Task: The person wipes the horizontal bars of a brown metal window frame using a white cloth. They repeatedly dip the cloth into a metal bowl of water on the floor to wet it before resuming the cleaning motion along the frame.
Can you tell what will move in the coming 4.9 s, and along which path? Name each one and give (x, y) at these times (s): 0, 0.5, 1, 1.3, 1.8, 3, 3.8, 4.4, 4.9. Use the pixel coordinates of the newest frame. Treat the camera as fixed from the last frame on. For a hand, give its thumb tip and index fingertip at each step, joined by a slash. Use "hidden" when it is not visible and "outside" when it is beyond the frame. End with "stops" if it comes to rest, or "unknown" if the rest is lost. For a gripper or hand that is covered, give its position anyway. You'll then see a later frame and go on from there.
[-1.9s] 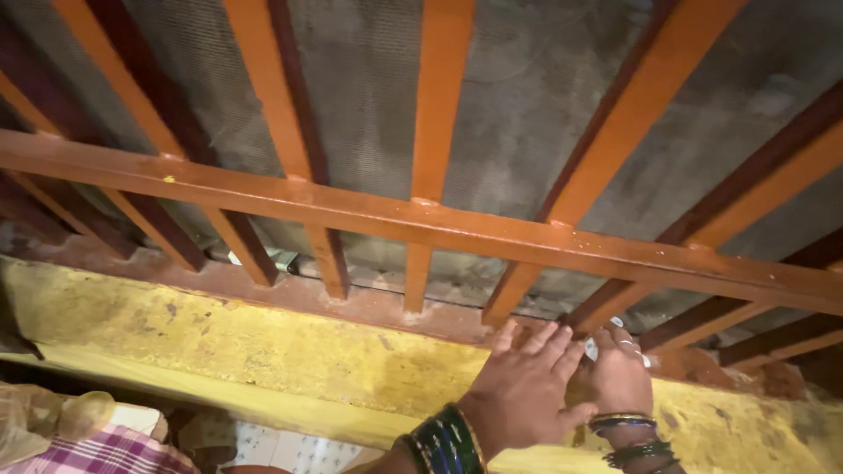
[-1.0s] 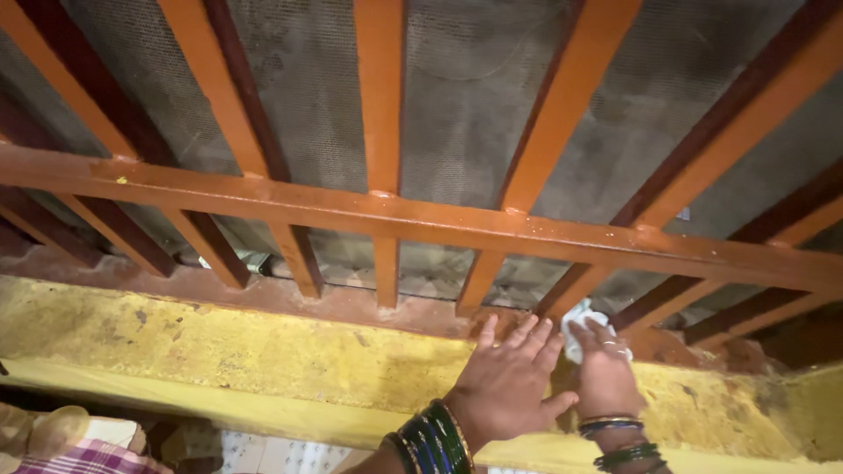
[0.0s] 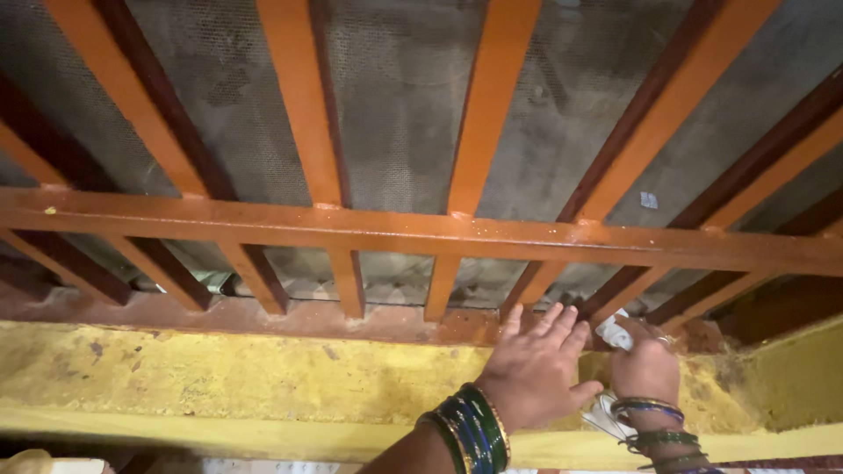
white cloth: (615, 334) (630, 331) (624, 329) (623, 331) (625, 332) (608, 341) (525, 320) (536, 322) (539, 331)
left hand: (598, 388)/(580, 323) (595, 384)/(582, 319) (587, 388)/(575, 323) (583, 392)/(573, 326) (591, 398)/(576, 330) (521, 396)/(503, 331) (481, 403)/(460, 341) (484, 399)/(463, 338) (481, 375)/(467, 315)
right hand: (622, 345)/(619, 315) (621, 363)/(628, 323) (612, 368)/(622, 323) (604, 359)/(612, 322) (630, 357)/(621, 321) (605, 360)/(600, 327) (511, 348)/(504, 317) (534, 348)/(519, 318) (544, 351)/(539, 313)

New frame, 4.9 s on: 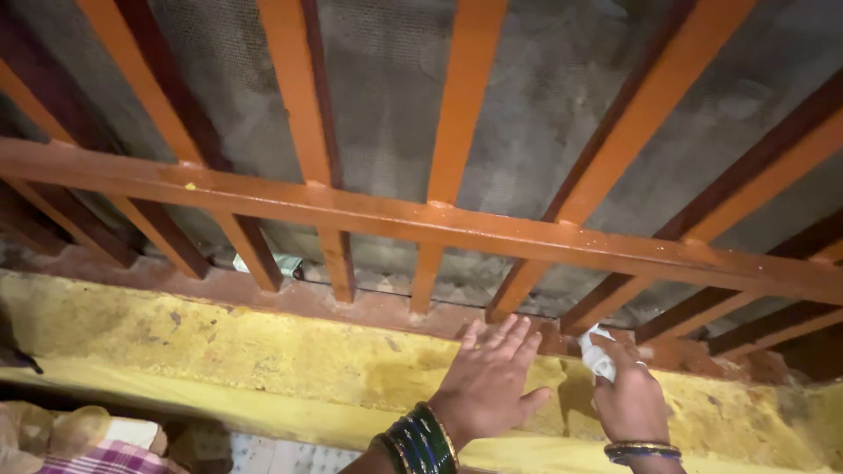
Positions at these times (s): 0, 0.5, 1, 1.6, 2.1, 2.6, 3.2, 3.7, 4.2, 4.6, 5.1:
white cloth: (598, 354) (555, 336) (567, 335) (560, 337) (562, 339) (561, 336) (548, 340) (549, 341) (550, 334) (545, 332) (532, 334)
left hand: (547, 394)/(532, 332) (533, 386)/(519, 324) (527, 383)/(516, 321) (530, 385)/(520, 325) (538, 382)/(528, 320) (523, 384)/(513, 319) (503, 389)/(501, 324) (499, 384)/(497, 320) (497, 387)/(494, 321) (506, 381)/(496, 316) (495, 386)/(483, 323)
right hand: (602, 375)/(598, 336) (566, 368)/(559, 328) (540, 361)/(539, 322) (545, 366)/(539, 327) (531, 362)/(543, 327) (547, 365)/(551, 334) (538, 363)/(541, 335) (538, 366)/(541, 333) (538, 360)/(539, 328) (537, 361)/(533, 326) (538, 365)/(528, 331)

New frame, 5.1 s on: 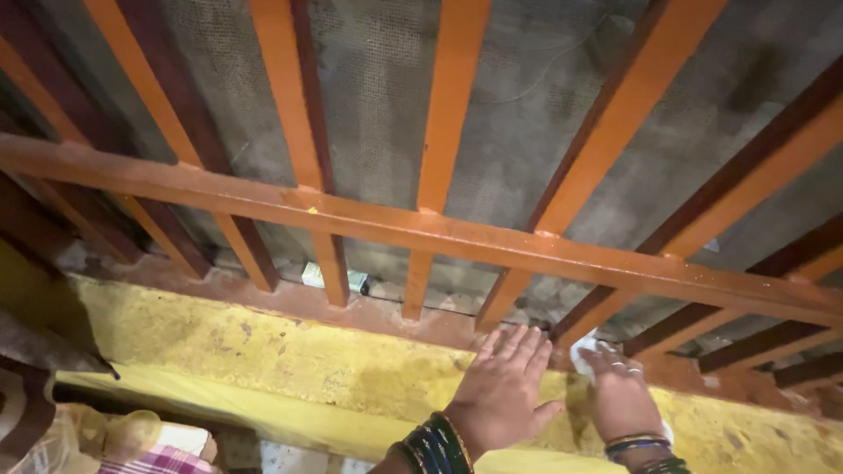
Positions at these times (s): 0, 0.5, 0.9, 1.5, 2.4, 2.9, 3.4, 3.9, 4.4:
white cloth: (587, 353) (592, 355) (591, 356) (554, 359) (534, 343) (539, 342) (556, 365) (558, 364) (535, 357)
left hand: (559, 406)/(544, 340) (574, 409)/(554, 340) (560, 408)/(538, 341) (525, 407)/(506, 342) (499, 394)/(488, 333) (508, 403)/(495, 338) (510, 402)/(500, 340) (511, 405)/(500, 342) (499, 405)/(487, 341)
right hand: (594, 385)/(582, 349) (598, 384)/(601, 335) (600, 386)/(590, 348) (553, 376)/(555, 348) (542, 371)/(532, 337) (542, 380)/(537, 334) (576, 401)/(558, 360) (568, 395)/(562, 357) (551, 392)/(541, 351)

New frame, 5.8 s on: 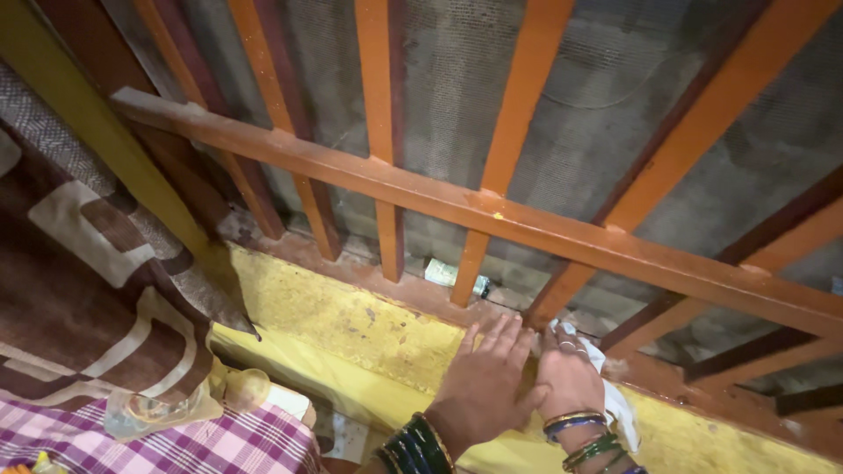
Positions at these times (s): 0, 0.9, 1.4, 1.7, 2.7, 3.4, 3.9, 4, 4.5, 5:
white cloth: (585, 352) (588, 347) (577, 347) (583, 363) (639, 377) (570, 353) (557, 348) (560, 348) (500, 349) (479, 316)
left hand: (545, 392)/(525, 328) (559, 399)/(541, 337) (566, 398)/(544, 336) (568, 400)/(550, 339) (576, 418)/(559, 352) (534, 410)/(516, 339) (520, 403)/(500, 336) (513, 400)/(493, 338) (496, 379)/(478, 319) (466, 377)/(448, 313)
right hand: (548, 366)/(550, 327) (559, 362)/(559, 320) (570, 388)/(568, 328) (584, 405)/(574, 351) (631, 412)/(624, 365) (575, 386)/(563, 344) (564, 383)/(550, 340) (566, 381)/(551, 343) (509, 375)/(492, 341) (489, 349)/(481, 309)

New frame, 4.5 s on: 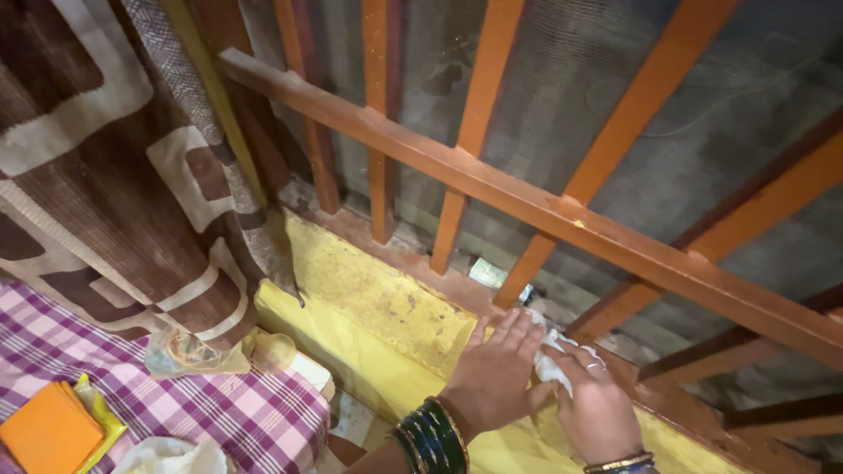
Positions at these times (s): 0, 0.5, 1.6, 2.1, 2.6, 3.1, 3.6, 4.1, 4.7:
white cloth: (555, 358) (534, 322) (533, 322) (537, 327) (533, 327) (482, 326) (471, 291) (466, 284) (463, 292)
left hand: (551, 387)/(536, 324) (518, 379)/(506, 313) (513, 368)/(499, 307) (513, 369)/(503, 304) (514, 370)/(501, 309) (478, 353)/(459, 298) (450, 348)/(433, 291) (436, 324)/(427, 278) (442, 338)/(429, 281)
right hand: (560, 385)/(548, 349) (539, 356)/(537, 315) (526, 362)/(523, 311) (532, 364)/(535, 323) (536, 367)/(533, 326) (494, 352)/(482, 321) (476, 327)/(470, 291) (456, 310)/(449, 282) (470, 328)/(458, 292)

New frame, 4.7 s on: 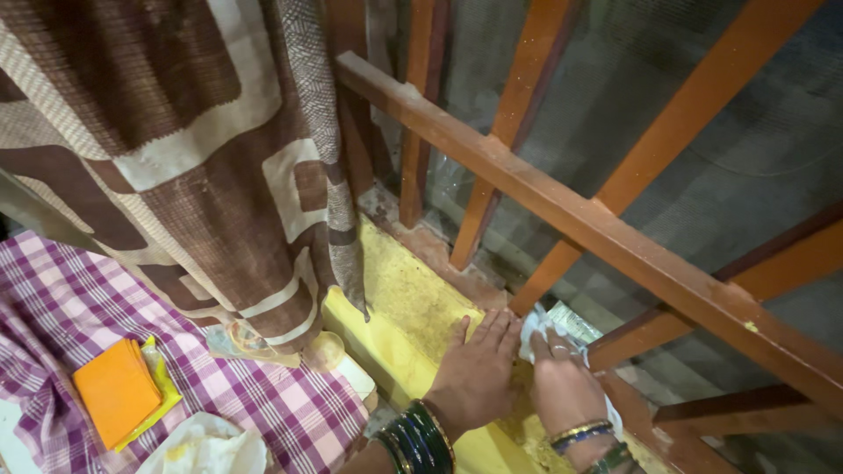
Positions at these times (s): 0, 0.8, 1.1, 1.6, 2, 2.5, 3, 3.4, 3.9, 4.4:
white cloth: (543, 336) (543, 350) (532, 357) (545, 349) (586, 351) (665, 372) outside outside (748, 415) (708, 394)
left hand: (520, 387)/(513, 320) (510, 381)/(502, 318) (505, 394)/(496, 327) (509, 388)/(513, 329) (537, 387)/(546, 326) (597, 397)/(603, 328) (702, 423)/(718, 329) outside/(816, 364) outside/(712, 391) outside/(703, 404)
right hand: (546, 378)/(538, 335) (555, 389)/(539, 349) (542, 389)/(534, 354) (559, 389)/(547, 349) (597, 396)/(590, 345) (676, 428)/(673, 369) outside outside (747, 469)/(746, 416) (703, 449)/(701, 401)

